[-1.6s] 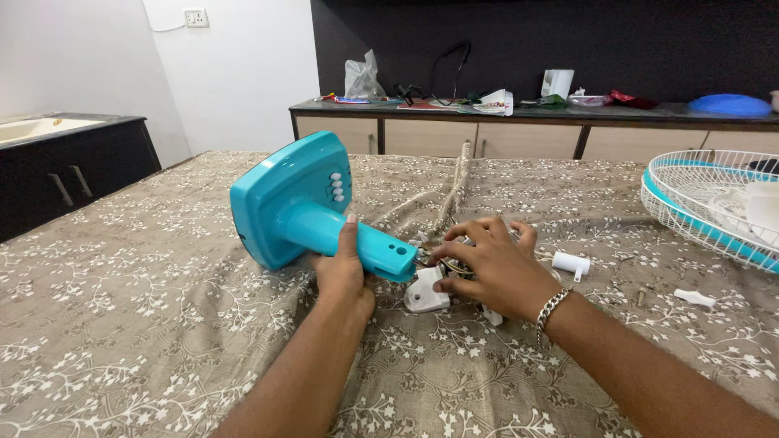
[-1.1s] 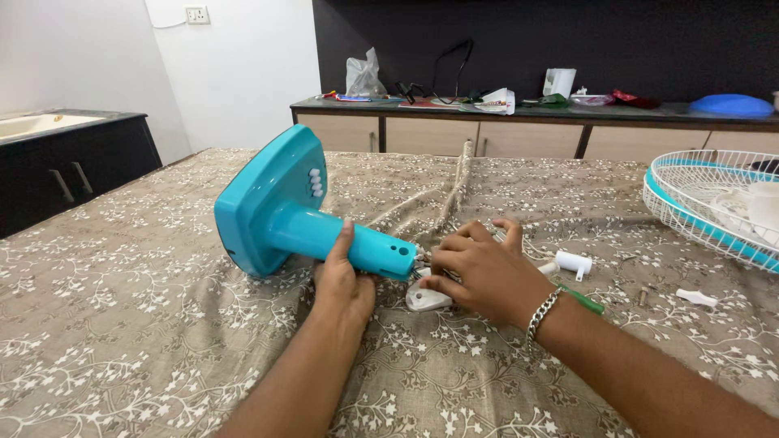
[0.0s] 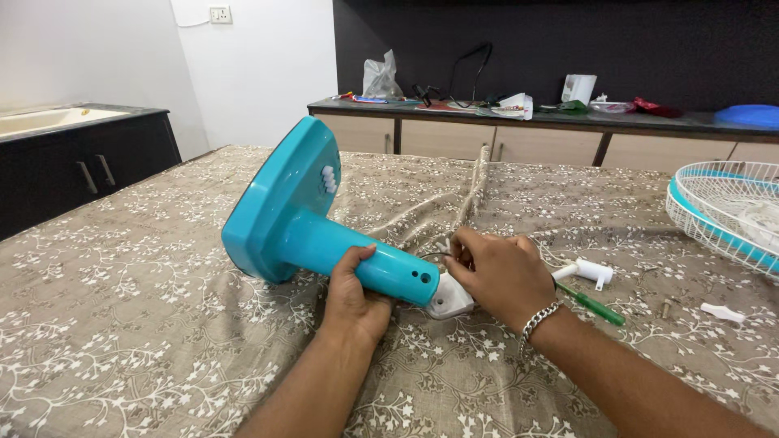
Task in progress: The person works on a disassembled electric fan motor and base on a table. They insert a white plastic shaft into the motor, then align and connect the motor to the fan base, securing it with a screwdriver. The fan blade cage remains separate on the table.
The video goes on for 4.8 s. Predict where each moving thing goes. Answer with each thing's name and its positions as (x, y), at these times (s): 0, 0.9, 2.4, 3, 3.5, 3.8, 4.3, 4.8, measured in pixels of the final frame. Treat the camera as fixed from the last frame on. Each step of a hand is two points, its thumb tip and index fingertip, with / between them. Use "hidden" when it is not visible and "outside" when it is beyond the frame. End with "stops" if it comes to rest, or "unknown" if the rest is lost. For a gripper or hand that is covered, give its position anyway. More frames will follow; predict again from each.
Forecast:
black and silver fan motor: hidden (505, 264) hidden hidden hidden hidden (516, 285) (516, 285)
left hand: (369, 248)/(370, 245) (363, 243)/(365, 232) (383, 242)/(369, 223) (388, 245)/(370, 228) (386, 245)/(373, 230) (385, 248)/(372, 231) (381, 248)/(371, 233) (376, 243)/(370, 235)
right hand: (446, 261)/(460, 258) (441, 302)/(442, 278) (456, 254)/(462, 251) (457, 258)/(461, 247) (459, 254)/(468, 252) (460, 257)/(462, 249) (583, 231)/(592, 234) (709, 319)/(722, 309)

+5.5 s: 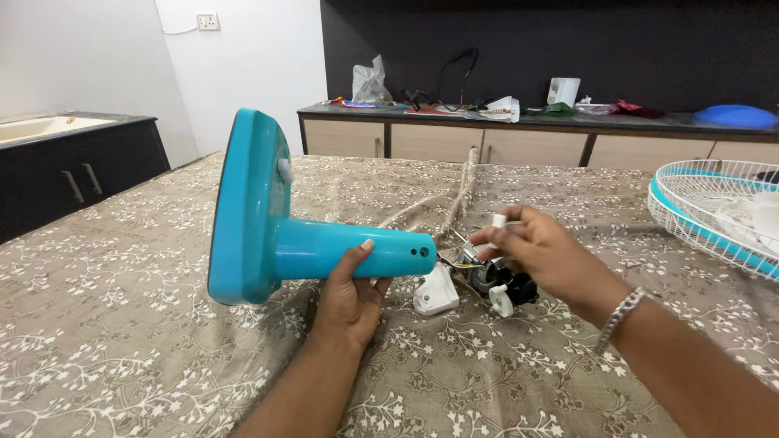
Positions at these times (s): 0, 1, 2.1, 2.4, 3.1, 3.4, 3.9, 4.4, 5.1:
white plastic wing knob: (499, 223) (412, 243) (408, 244) (402, 238) (394, 232) (399, 237) (412, 248) stops
left hand: (366, 245)/(359, 235) (361, 245)/(359, 235) (355, 242)/(353, 226) (347, 237)/(355, 229) (331, 234)/(351, 226) (340, 237)/(352, 223) (350, 239)/(356, 222) stops
right hand: (493, 228)/(486, 231) (418, 247)/(425, 238) (445, 251)/(436, 254) (440, 252)/(432, 254) (453, 247)/(443, 240) (437, 252)/(437, 254) (442, 257)/(443, 255) (443, 258)/(443, 259) (425, 250)/(417, 215)

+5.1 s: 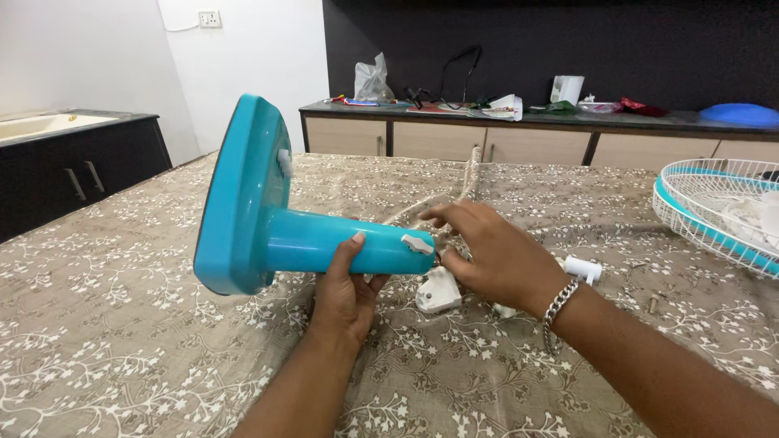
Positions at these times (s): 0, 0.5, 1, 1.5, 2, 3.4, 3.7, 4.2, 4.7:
turquoise fan base: (276, 231) (282, 232) (289, 231) (289, 230) (279, 232) (293, 239) (297, 238) (328, 238) (321, 250)
black and silver fan motor: hidden hidden hidden hidden (504, 272) (523, 277) (525, 274) (536, 274) (530, 279)
white plastic wing knob: (417, 245) (418, 243) (424, 245) (427, 247) (417, 245) (425, 249) (424, 236) (458, 235) (451, 244)
left hand: (357, 237)/(352, 227) (360, 237)/(354, 222) (366, 239)/(359, 223) (368, 242)/(363, 222) (358, 238)/(355, 229) (368, 244)/(367, 238) (374, 236)/(375, 237) (404, 235)/(397, 235) (413, 240)/(420, 239)
right hand: (431, 248)/(422, 212) (418, 269)/(417, 225) (406, 272)/(424, 237) (407, 265)/(447, 272) (472, 262)/(488, 231) (511, 251)/(526, 232) (509, 253)/(531, 227) (524, 249)/(550, 232) (520, 251)/(541, 235)

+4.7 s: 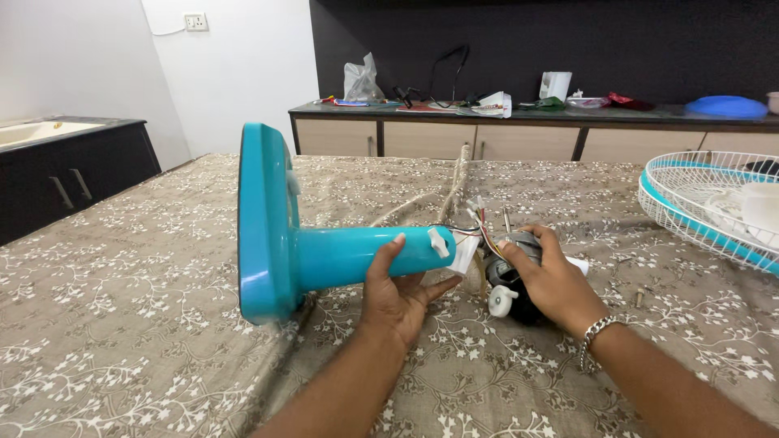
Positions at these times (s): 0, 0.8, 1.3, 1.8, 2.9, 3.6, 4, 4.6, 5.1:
turquoise fan base: (308, 252) (301, 244) (299, 249) (297, 251) (288, 244) (288, 236) stops
black and silver fan motor: (515, 275) (511, 299) (511, 299) (511, 299) (511, 299) (511, 299) (511, 299) (504, 279) (507, 279)
white plastic wing knob: (438, 242) (431, 251) (428, 249) (428, 245) (419, 242) (409, 224) stops
left hand: (400, 240)/(408, 238) (392, 251)/(417, 244) (390, 252)/(412, 244) (388, 244)/(400, 240) (352, 235)/(390, 232) (349, 231)/(374, 231) (358, 230)/(375, 230) (398, 241)/(381, 237) (395, 239)/(385, 240)
right hand: (507, 247)/(528, 230) (458, 263)/(459, 240) (452, 244)/(456, 234) (460, 232)/(469, 226) (453, 272)/(454, 264) (450, 265)/(443, 253) (439, 307)/(431, 292) (467, 279)/(464, 237) (484, 249)/(514, 235)

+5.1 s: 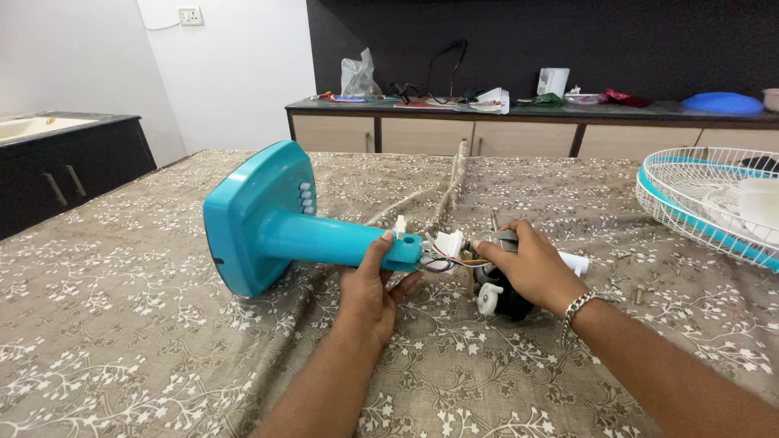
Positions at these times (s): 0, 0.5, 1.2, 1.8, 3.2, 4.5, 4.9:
turquoise fan base: (280, 234) (264, 242) (284, 238) (284, 237) (282, 239) (300, 226) (296, 236)
black and silver fan motor: (502, 275) (503, 274) (502, 279) (497, 280) (500, 285) (503, 290) (502, 294)
white plastic wing knob: (400, 226) (391, 232) (405, 229) (409, 230) (406, 226) (421, 241) (424, 245)
left hand: (389, 236)/(380, 237) (384, 242)/(375, 244) (395, 240)/(414, 240) (400, 242)/(419, 236) (398, 237)/(410, 240) (409, 244)/(426, 249) (408, 256)/(427, 257)
right hand: (478, 246)/(508, 231) (482, 243)/(515, 232) (484, 252)/(504, 239) (460, 235)/(471, 226) (465, 231)/(448, 241) (449, 259)/(457, 236) (443, 276)/(453, 262)

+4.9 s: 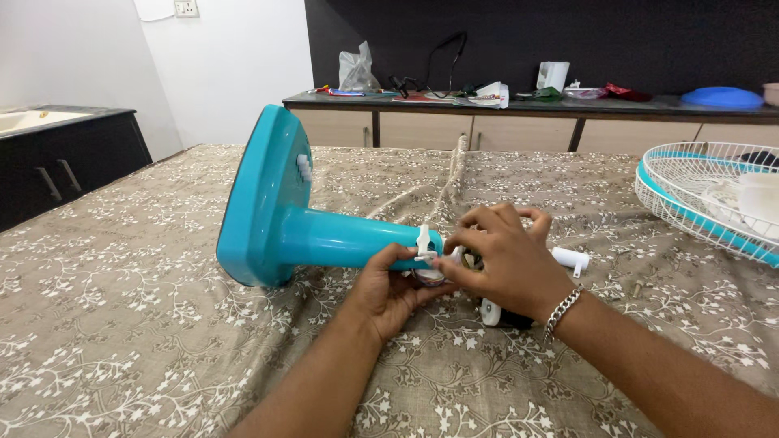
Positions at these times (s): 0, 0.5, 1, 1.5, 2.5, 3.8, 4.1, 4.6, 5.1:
turquoise fan base: (295, 230) (296, 221) (294, 235) (294, 236) (297, 234) (297, 232) (300, 228) (313, 219) (310, 217)
metal bolt: (637, 290) (637, 290) (637, 290) (637, 290) (637, 290) (612, 253) (536, 245) (499, 242) (479, 212)
left hand: (408, 251)/(427, 252) (407, 251)/(417, 249) (417, 252)/(427, 253) (416, 257)/(428, 255) (416, 257)/(428, 253) (414, 258)/(423, 256) (415, 252)/(419, 253) (419, 257)/(422, 258) (457, 236)/(443, 214)
right hand: (442, 271)/(452, 256) (438, 295)/(449, 290) (463, 253)/(470, 229) (460, 252)/(471, 231) (510, 207)/(504, 218) (610, 244)/(608, 252) (538, 235)/(526, 248) (507, 236)/(499, 234) (497, 213)/(491, 214)

